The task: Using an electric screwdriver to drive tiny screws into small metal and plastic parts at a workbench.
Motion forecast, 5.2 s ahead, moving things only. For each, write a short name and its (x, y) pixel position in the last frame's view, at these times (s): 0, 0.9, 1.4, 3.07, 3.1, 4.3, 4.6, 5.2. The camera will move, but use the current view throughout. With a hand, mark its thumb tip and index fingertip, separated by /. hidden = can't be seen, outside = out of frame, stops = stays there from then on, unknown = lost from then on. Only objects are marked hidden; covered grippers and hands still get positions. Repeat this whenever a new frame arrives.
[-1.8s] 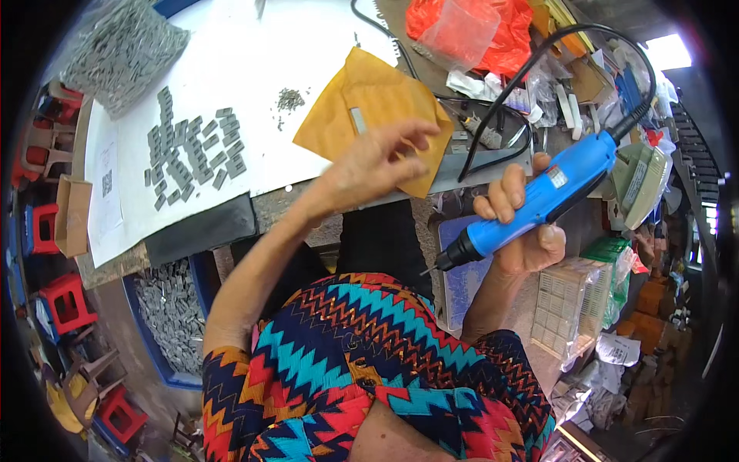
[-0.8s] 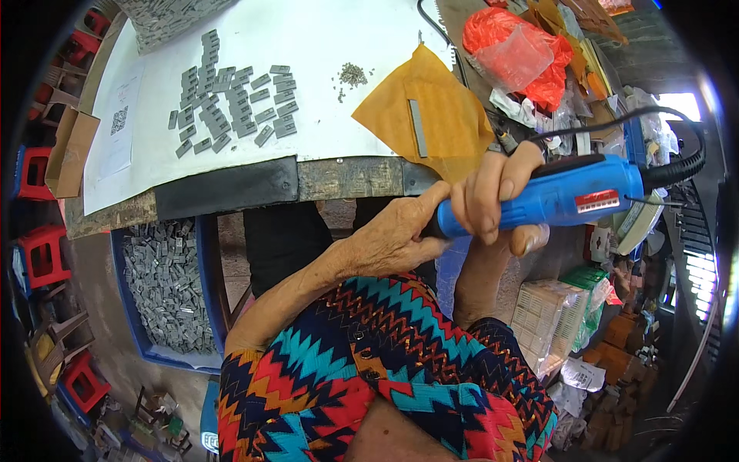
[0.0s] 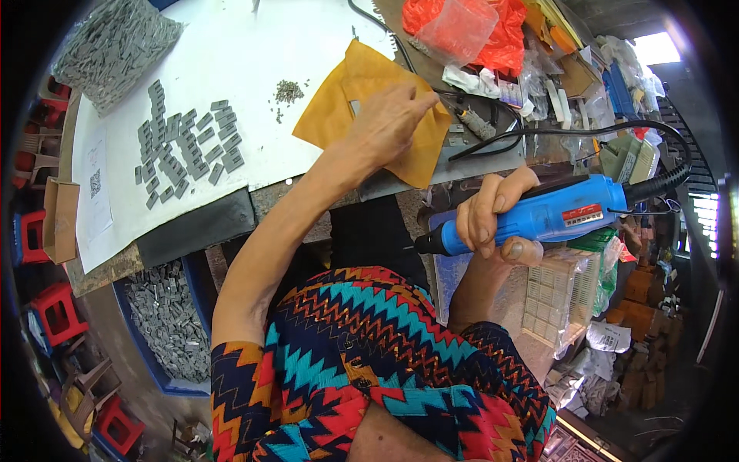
blue electric screwdriver: (531, 217) (522, 181) (500, 163) (425, 187) stops
yellow-brown plastic sheet: (369, 113) (364, 119) (353, 123) (356, 124) (358, 124) (349, 128) stops
clear plastic bag of screws: (457, 31) (457, 31) (457, 31) (457, 31) (457, 31) (462, 19) (458, 17) (375, 46)
left hand: (411, 113)/(431, 102) (330, 115)/(337, 109) (305, 143)/(309, 133) (345, 132)/(345, 104) (346, 131)/(345, 102) (442, 27)/outside (445, 12)/(440, 3) (345, 4)/(345, 12)
right hand: (513, 258)/(510, 200) (514, 203)/(497, 160) (488, 184)/(472, 149) (399, 217)/(393, 173) (400, 216)/(394, 171) (395, 222)/(391, 182) (392, 222)/(387, 183) (399, 219)/(393, 180)

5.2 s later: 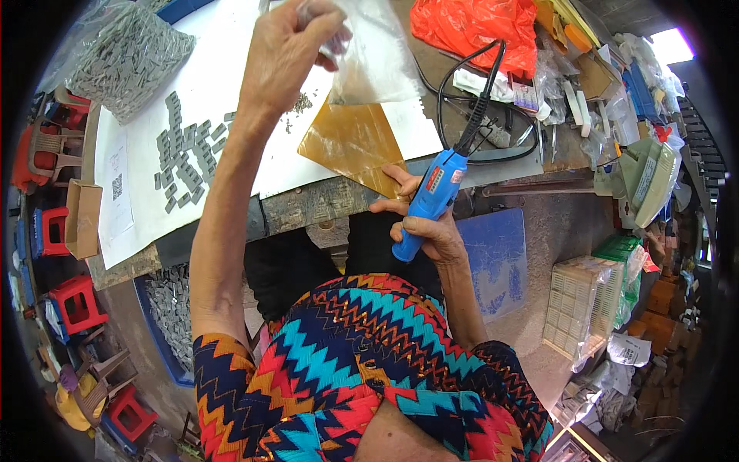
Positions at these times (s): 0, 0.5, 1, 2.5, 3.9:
blue electric screwdriver: (431, 199) (431, 199) (432, 199) (424, 128) (409, 52)
clear plastic bag of screws: (369, 55) (297, 53) (360, 100) (381, 112) (351, 106)
left hand: (339, 16)/(342, 22) (287, 50)/(293, 49) (370, 138)/(354, 118) (407, 139)/(407, 112) (332, 133)/(307, 92)
right hand: (407, 227)/(403, 188) (407, 225)/(403, 189) (407, 224)/(403, 188) (492, 125)/(405, 63) (419, 36)/(409, 10)

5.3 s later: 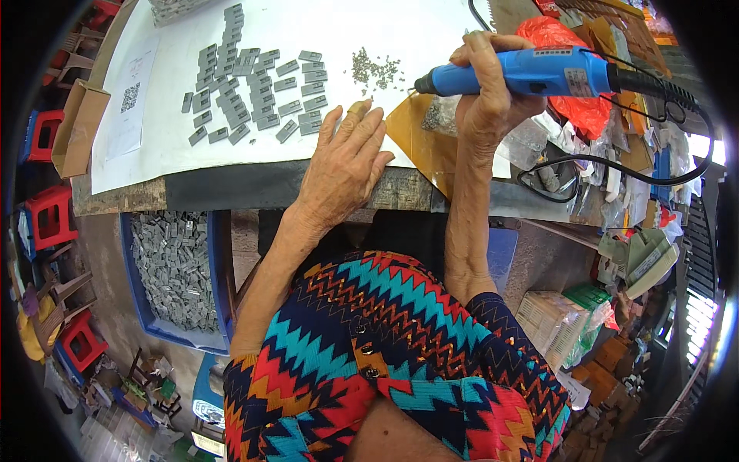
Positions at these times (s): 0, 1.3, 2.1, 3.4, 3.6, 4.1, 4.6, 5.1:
blue electric screwdriver: (520, 74) (551, 172) (549, 200) (530, 189) (529, 184) (524, 175) (496, 143) (447, 112)
left hand: (387, 157)/(382, 123) (391, 153)/(398, 146) (388, 156)/(405, 165) (307, 143)/(307, 137) (316, 129)/(314, 124) (320, 132)/(320, 128) (315, 135)/(314, 128) (307, 133)/(308, 126)
right hand: (475, 42)/(487, 41) (545, 138)/(561, 118) (551, 175)/(565, 135) (542, 165)/(555, 125) (539, 157)/(551, 118) (516, 141)/(540, 117) (455, 105)/(487, 79) (385, 83)/(414, 52)

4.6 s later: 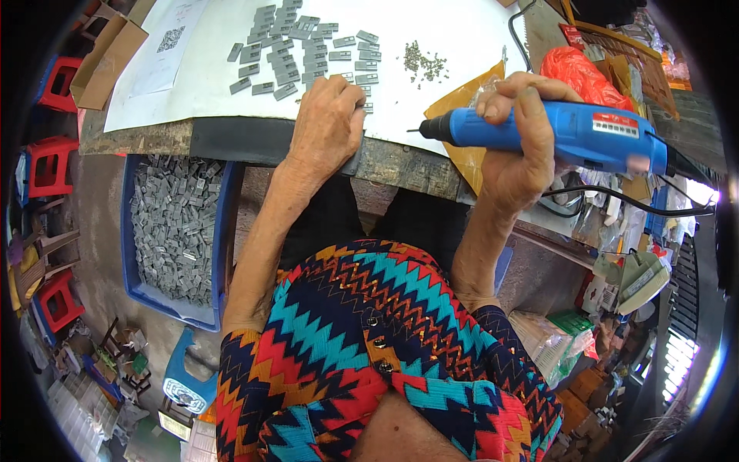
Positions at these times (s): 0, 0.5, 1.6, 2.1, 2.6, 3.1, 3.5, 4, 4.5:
blue electric screwdriver: (546, 131) (515, 97) (441, 43) (437, 44) (431, 41) (434, 37) (412, 35) (468, 72) (486, 112)
left hand: (358, 110)/(359, 104) (349, 108)/(352, 101) (354, 106)/(355, 100) (352, 104)/(356, 100) (353, 106)/(355, 99) (352, 109)/(351, 105) (355, 109)/(354, 103) (365, 115)/(359, 109) (373, 114)/(362, 117)
right hand: (520, 94)/(544, 80) (471, 62)/(494, 46) (377, 33)/(387, 20) (370, 36)/(382, 26) (361, 33)/(387, 16) (350, 42)/(368, 24) (355, 63)/(373, 31) (392, 63)/(406, 48) (393, 99)/(434, 60)

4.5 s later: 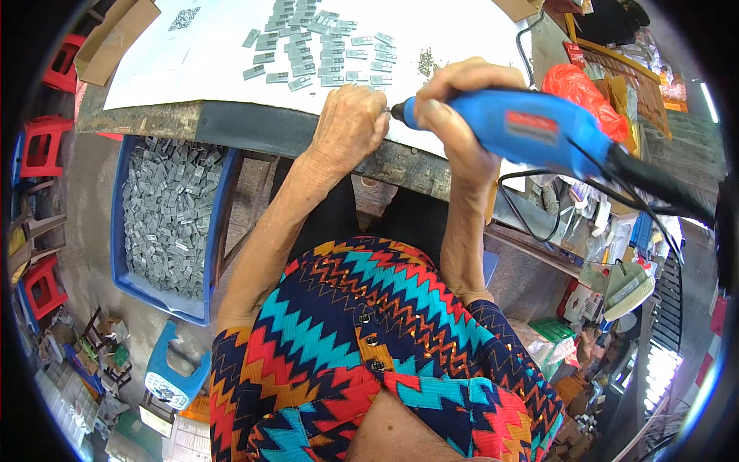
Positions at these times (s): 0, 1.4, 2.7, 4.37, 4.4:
blue electric screwdriver: (508, 124) (554, 108) (555, 135) (554, 145) (554, 145)
left hand: (385, 113)/(374, 116) (229, 167)/(228, 156) (296, 137)/(299, 119) (411, 128)/(413, 122) (411, 129)/(413, 121)
right hand: (422, 101)/(466, 70) (524, 71)/(547, 67) (553, 118)/(574, 96) (543, 121)/(568, 102) (543, 121)/(568, 101)

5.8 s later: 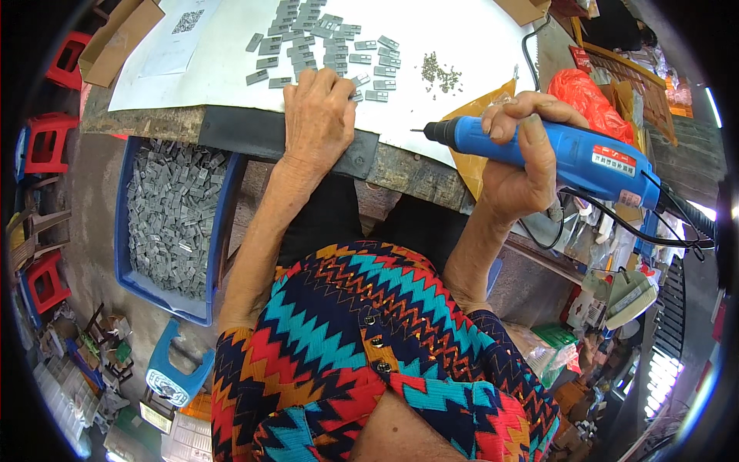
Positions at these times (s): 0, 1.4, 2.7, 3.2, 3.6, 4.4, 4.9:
blue electric screwdriver: (550, 150) (464, 58) (453, 59) (484, 97) (497, 105) (554, 137) (552, 117)
small grey rectangular part: (356, 98) (367, 111) (368, 112) (369, 112) (369, 113) (352, 110) hidden
left hand: (347, 105)/(350, 95) (358, 114)/(356, 107) (361, 112)/(356, 107) (361, 114)/(362, 105) (364, 117)/(365, 107) (345, 112)/(349, 100) (178, 203)/(176, 195)
right hand: (531, 128)/(552, 104) (400, 44)/(411, 26) (386, 57)/(389, 48) (408, 78)/(429, 52) (426, 82)/(455, 60) (525, 103)/(558, 92) (520, 83)/(540, 76)

